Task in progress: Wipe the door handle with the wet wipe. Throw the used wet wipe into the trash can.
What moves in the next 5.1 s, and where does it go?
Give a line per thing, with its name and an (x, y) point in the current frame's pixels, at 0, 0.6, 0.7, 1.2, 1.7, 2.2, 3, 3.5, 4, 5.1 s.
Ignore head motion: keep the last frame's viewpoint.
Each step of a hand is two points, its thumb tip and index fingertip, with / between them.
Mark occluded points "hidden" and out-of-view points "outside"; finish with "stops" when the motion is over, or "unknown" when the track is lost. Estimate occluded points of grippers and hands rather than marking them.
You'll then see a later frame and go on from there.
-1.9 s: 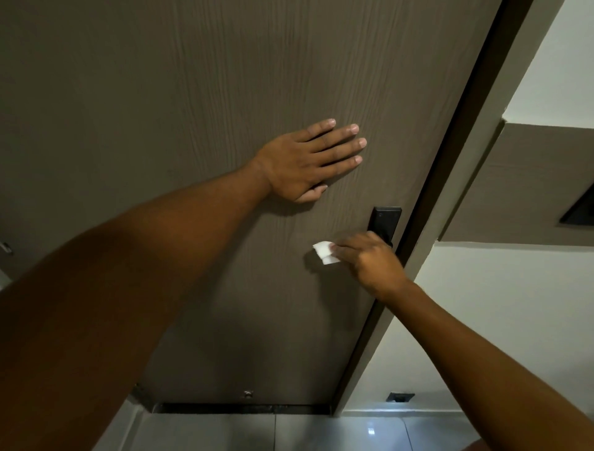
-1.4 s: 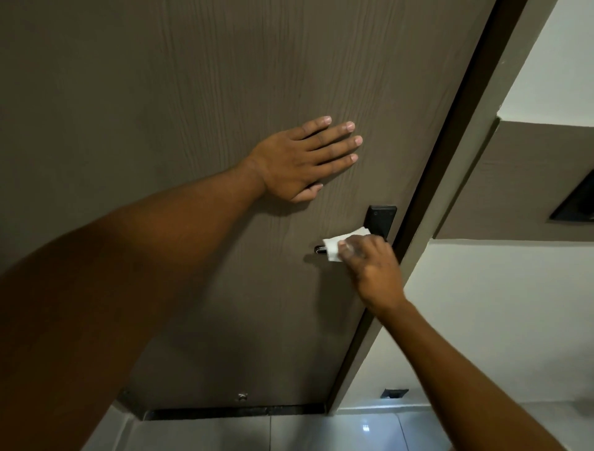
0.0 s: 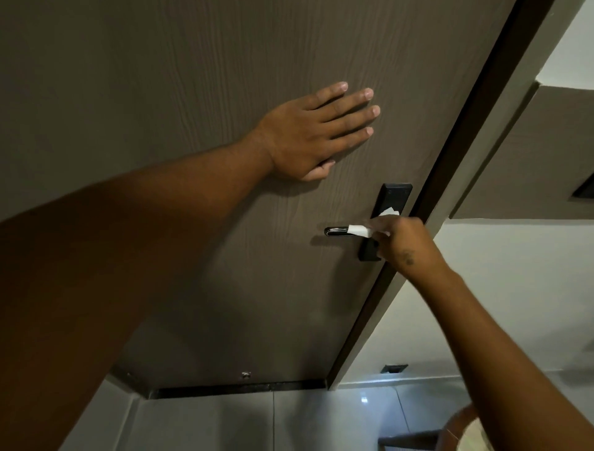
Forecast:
white wet wipe: (369, 226) (348, 228) (356, 227) (363, 228) (383, 213) (387, 231) (361, 229) (369, 229) (430, 278) outside
left hand: (336, 154)/(368, 113) (335, 155)/(367, 116) (335, 156)/(367, 115) (337, 155)/(369, 113) (336, 154)/(367, 113) (335, 153)/(367, 113) (337, 154)/(368, 114) (336, 155)/(369, 115) (375, 202)/(401, 162) outside
right hand: (374, 243)/(370, 235) (351, 235)/(349, 224) (357, 236)/(356, 223) (371, 242)/(363, 224) (385, 225)/(397, 213) (377, 231)/(373, 234) (357, 231)/(348, 229) (362, 231)/(352, 228) (430, 281)/(419, 279) outside

